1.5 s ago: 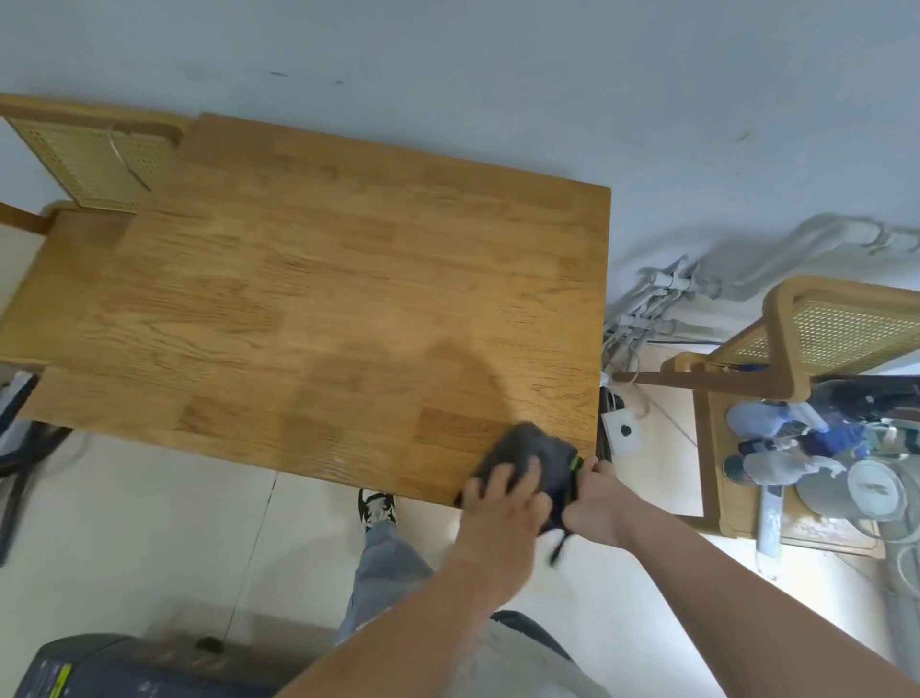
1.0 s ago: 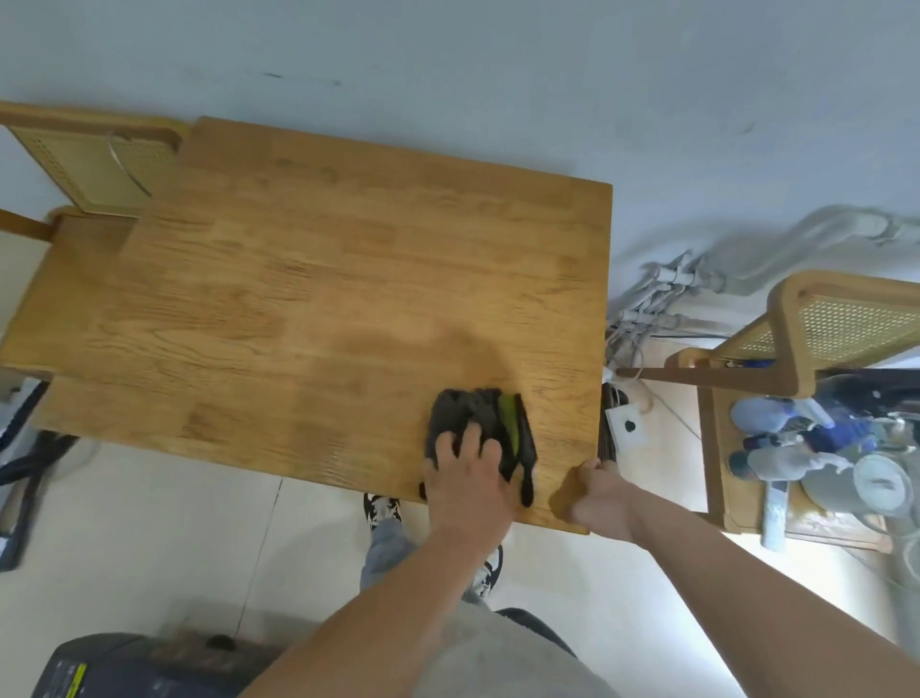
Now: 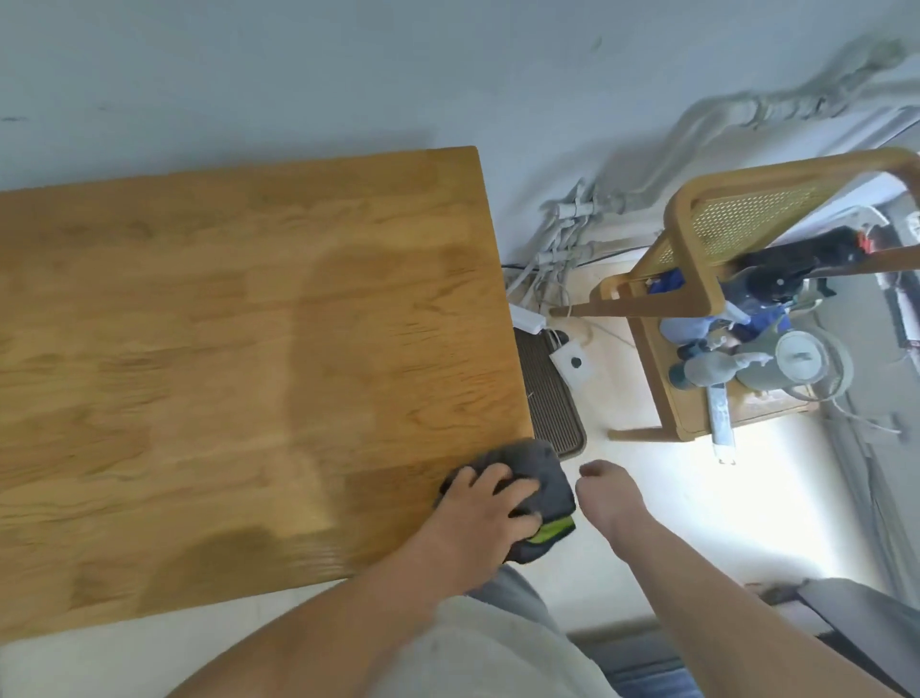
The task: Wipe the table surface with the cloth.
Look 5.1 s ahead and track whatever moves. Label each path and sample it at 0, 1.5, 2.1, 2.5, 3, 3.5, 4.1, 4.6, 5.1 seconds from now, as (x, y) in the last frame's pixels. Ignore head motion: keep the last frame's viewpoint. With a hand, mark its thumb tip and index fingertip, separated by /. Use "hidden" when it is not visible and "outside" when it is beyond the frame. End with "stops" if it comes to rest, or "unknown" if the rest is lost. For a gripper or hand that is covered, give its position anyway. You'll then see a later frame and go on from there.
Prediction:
dark gray and green cloth: (523, 494) (468, 203) (345, 196) (428, 341) (472, 378) (299, 438) (213, 483) (299, 471) (294, 492)
left hand: (503, 547)/(528, 525) (455, 230)/(473, 226) (357, 232)/(363, 216) (395, 367)/(417, 363) (462, 419)/(479, 405) (324, 475)/(322, 455) (245, 518)/(242, 487) (165, 456)/(194, 423) (148, 483)/(179, 453)
right hand: (582, 495)/(578, 488) (465, 278)/(492, 246) (462, 279)/(499, 245) (485, 306)/(488, 292) (528, 403)/(521, 426) (477, 473)/(478, 477) (345, 497)/(349, 476) (263, 520)/(285, 467) (229, 542)/(276, 488)

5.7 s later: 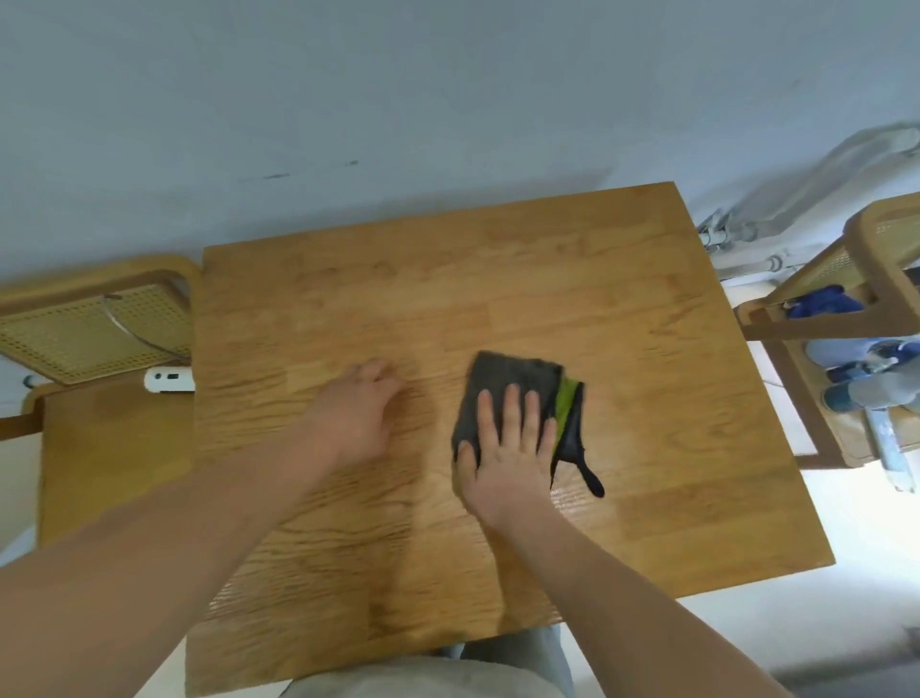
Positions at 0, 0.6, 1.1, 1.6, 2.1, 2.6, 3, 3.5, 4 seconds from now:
dark gray and green cloth: (517, 409) (532, 260) (442, 227) (472, 256) (306, 293) (237, 251) (206, 362) (238, 563) (421, 482)
left hand: (388, 423)/(404, 377) (405, 337)/(379, 281) (404, 336)/(377, 276) (405, 340)/(377, 278) (233, 358)/(232, 323) (150, 417)/(155, 373) (140, 502)/(146, 469) (136, 590)/(148, 552) (322, 606)/(323, 552)
right hand: (464, 444)/(486, 392) (494, 289)/(507, 253) (401, 257)/(418, 220) (438, 290)/(449, 253) (261, 332)/(280, 287) (191, 289)/(213, 248) (164, 416)/(178, 363) (198, 664)/(212, 590) (382, 539)/(393, 472)

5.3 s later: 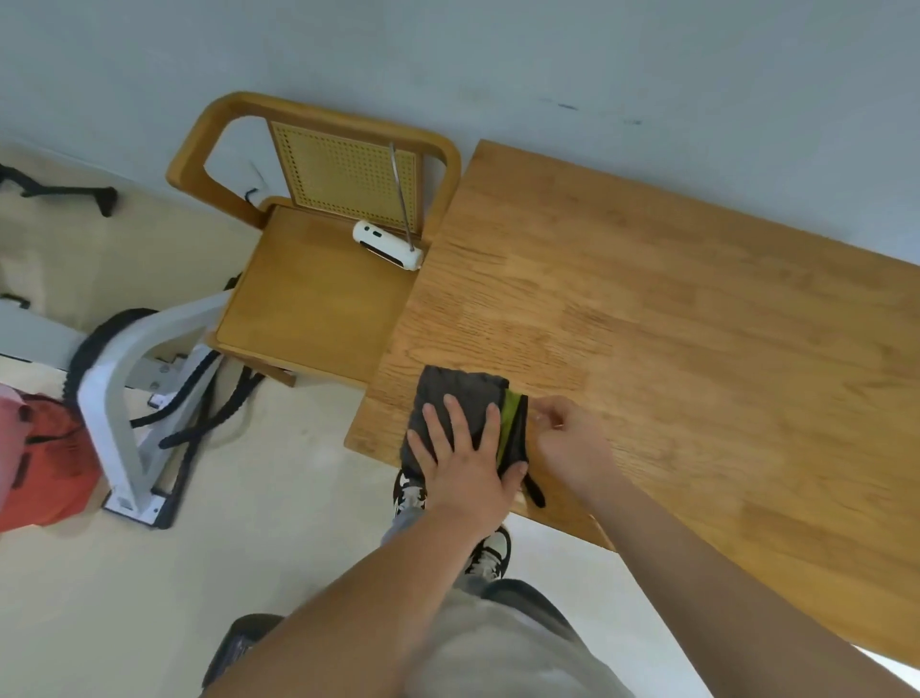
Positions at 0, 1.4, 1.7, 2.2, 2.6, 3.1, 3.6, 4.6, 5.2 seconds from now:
dark gray and green cloth: (466, 422) (378, 415) (426, 314) (428, 319) (456, 256) (487, 188) (489, 162) (510, 165) (673, 207)
left hand: (518, 457)/(487, 400) (371, 411)/(360, 395) (420, 299)/(402, 286) (435, 325)/(401, 288) (457, 243)/(430, 226) (487, 185)/(466, 157) (492, 154)/(480, 137) (524, 161)/(534, 145) (694, 199)/(690, 196)
right hand: (540, 412)/(525, 406) (420, 355)/(436, 313) (465, 325)/(481, 291) (510, 246)/(525, 213) (541, 235)/(552, 184) (538, 234)/(550, 166) (537, 231)/(550, 160) (535, 230)/(557, 166) (674, 253)/(707, 196)

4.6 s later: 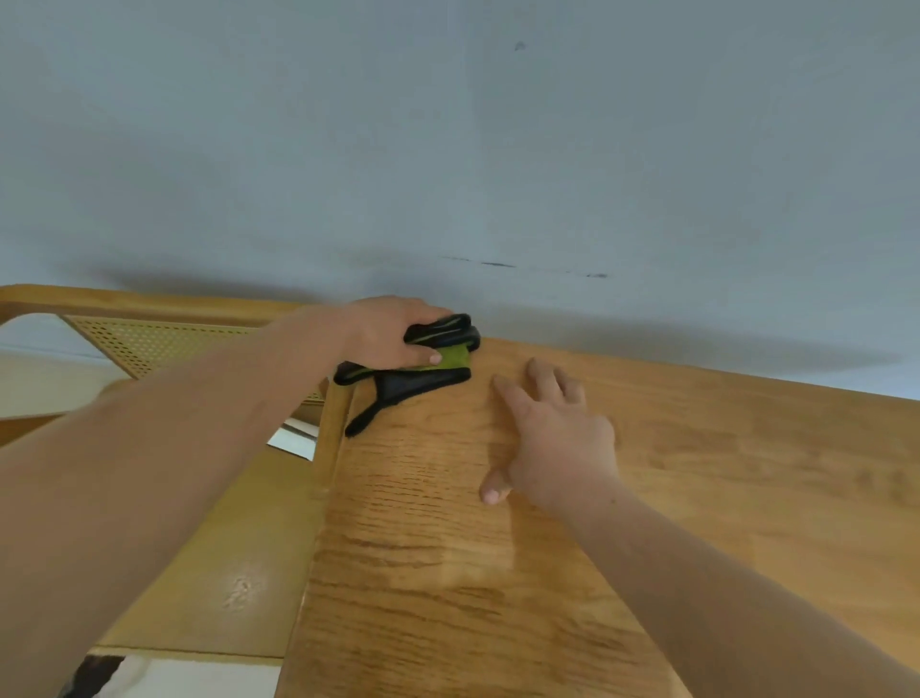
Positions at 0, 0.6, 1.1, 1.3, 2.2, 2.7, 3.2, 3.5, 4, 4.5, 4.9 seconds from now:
dark gray and green cloth: (424, 357) (675, 386) (519, 358) (627, 374) (752, 394) (787, 397) outside (808, 399) outside outside outside
left hand: (444, 355)/(455, 314) (706, 380)/(692, 360) (552, 338)/(532, 354) (660, 371)/(645, 368) (798, 388)/(767, 368) (828, 389)/(784, 367) outside (845, 383)/(803, 390) outside outside outside
right hand: (480, 493)/(494, 367) (701, 481)/(722, 369) (705, 478)/(699, 367) (701, 482)/(701, 376) outside outside outside outside outside outside outside

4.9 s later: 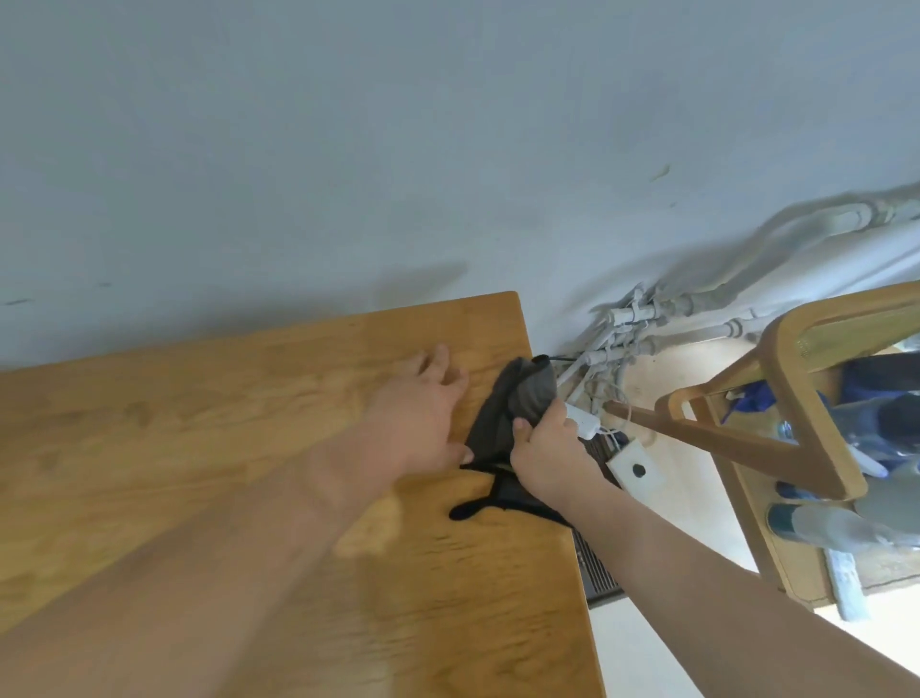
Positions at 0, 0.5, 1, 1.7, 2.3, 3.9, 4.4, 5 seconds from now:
dark gray and green cloth: (515, 429) (492, 309) (533, 512) outside outside outside outside outside
left hand: (474, 450)/(467, 363) (451, 473)/(464, 358) (443, 484)/(478, 394) outside outside outside outside outside
right hand: (520, 417)/(552, 403) (499, 299)/(522, 298) (550, 522)/(581, 498) outside outside outside outside outside

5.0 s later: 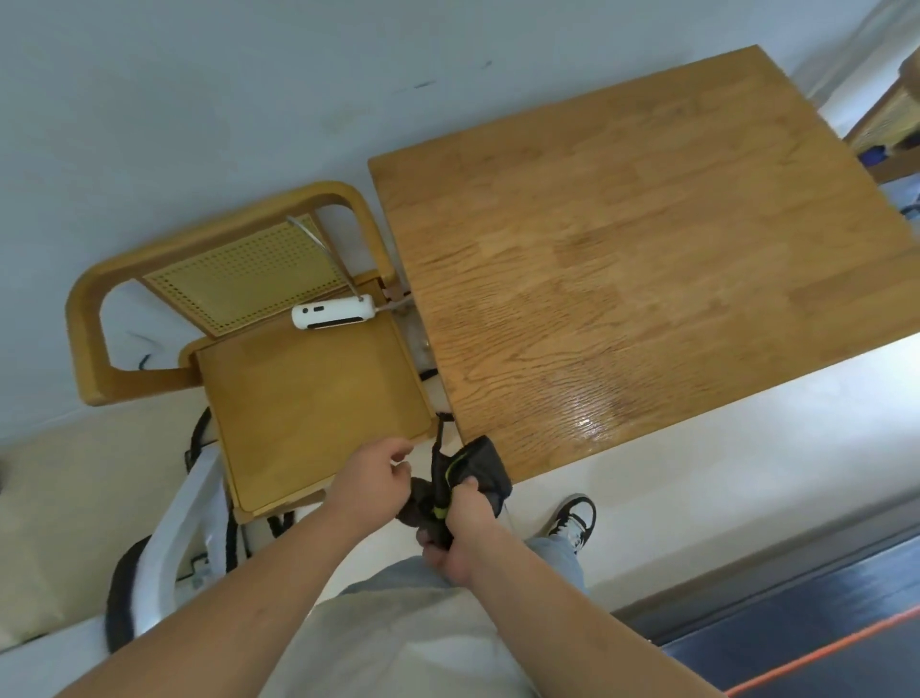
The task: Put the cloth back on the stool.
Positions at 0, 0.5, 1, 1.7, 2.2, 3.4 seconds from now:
dark gray and green cloth: (463, 484) (492, 476) (542, 455) (369, 673) outside outside
left hand: (403, 462)/(414, 450) (498, 434)/(495, 445) (547, 452)/(528, 399) outside/(317, 690) outside outside
right hand: (462, 472)/(422, 494) (505, 417)/(459, 440) (572, 381)/(515, 415) (324, 638)/(336, 615) outside outside

